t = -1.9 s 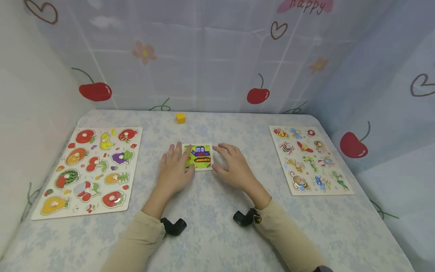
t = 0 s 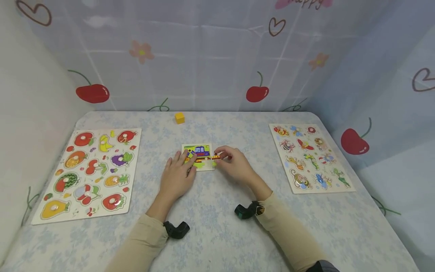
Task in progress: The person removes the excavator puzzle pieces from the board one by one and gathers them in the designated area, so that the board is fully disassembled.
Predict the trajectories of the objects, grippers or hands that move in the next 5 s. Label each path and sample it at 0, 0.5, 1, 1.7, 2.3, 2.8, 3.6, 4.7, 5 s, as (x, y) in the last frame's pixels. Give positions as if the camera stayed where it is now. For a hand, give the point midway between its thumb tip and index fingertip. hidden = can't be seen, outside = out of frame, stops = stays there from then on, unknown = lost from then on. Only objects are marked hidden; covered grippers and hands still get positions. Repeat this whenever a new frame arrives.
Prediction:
green jigsaw piece with red track end: (214, 159) (251, 158) (265, 158) stops
green jigsaw piece with small track section: (198, 164) (198, 164) (198, 164) (198, 164) (198, 164) (198, 164) (196, 162) (245, 155) (245, 155)
right hand: (217, 157) (252, 155) (265, 155) (262, 156) (225, 158) (201, 164) (203, 162) (249, 153) (249, 154)

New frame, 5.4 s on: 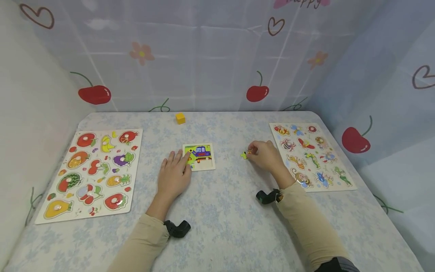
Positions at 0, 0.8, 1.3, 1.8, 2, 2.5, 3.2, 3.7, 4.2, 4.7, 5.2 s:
mostly green corner jigsaw piece: (192, 163) (192, 163) (192, 163) (189, 163) (189, 162) (191, 161) (208, 155) (227, 153) (227, 153) (227, 154) hidden
right hand: (249, 154) (209, 156) (192, 161) (191, 162) (191, 162) (193, 161) (210, 154) (229, 152) (229, 152) (229, 151) (225, 151)

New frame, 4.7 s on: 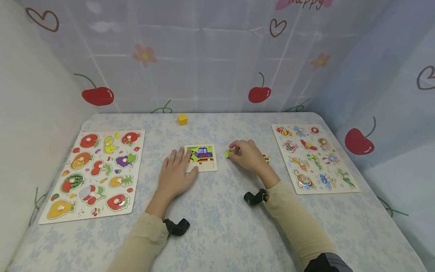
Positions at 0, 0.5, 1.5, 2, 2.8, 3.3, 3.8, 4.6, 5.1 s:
green corner jigsaw piece with cab edge: (209, 150) (209, 150) (209, 150) (210, 154) (210, 154) (209, 152) (209, 151) (254, 132) (258, 132)
right hand: (230, 152) (226, 152) (215, 151) (211, 155) (210, 154) (209, 153) (211, 150) (257, 130) (261, 131)

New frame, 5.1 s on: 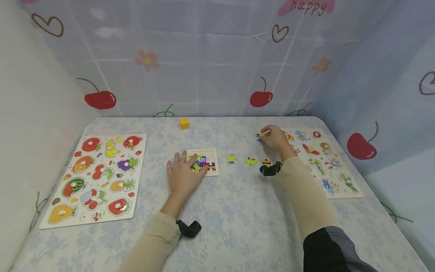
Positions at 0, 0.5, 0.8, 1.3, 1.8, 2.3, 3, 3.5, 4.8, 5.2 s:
jigsaw piece with blue cab window: (202, 159) (202, 159) (202, 159) (202, 159) (202, 159) (202, 159) (202, 158) (202, 159) (244, 135) (242, 136)
right hand: (263, 135) (263, 136) (257, 134) (234, 137) (215, 149) (205, 157) (205, 158) (205, 158) (249, 135) (248, 134)

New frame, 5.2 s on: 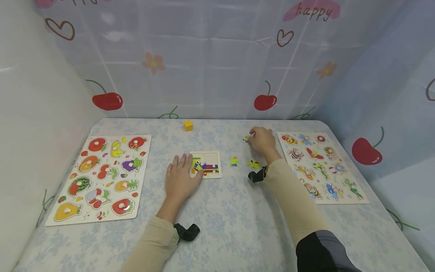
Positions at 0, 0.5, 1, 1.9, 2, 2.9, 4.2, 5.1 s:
green corner jigsaw piece with excavator arm: (196, 162) (196, 162) (196, 162) (197, 161) (197, 160) (229, 137) hidden (234, 139)
right hand: (251, 136) (228, 141) (205, 155) (200, 161) (200, 160) (231, 137) (228, 140) (216, 169)

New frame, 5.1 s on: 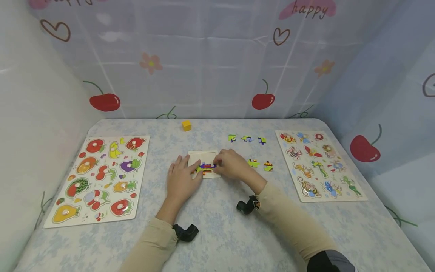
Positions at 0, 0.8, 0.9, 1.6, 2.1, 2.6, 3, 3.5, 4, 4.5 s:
purple and red jigsaw piece: (213, 166) (214, 163) (220, 160) (259, 152) (263, 152) stops
right hand: (215, 168) (219, 163) (224, 161) (263, 152) (267, 152) (266, 152) (248, 151) (217, 162) (205, 169) (204, 167)

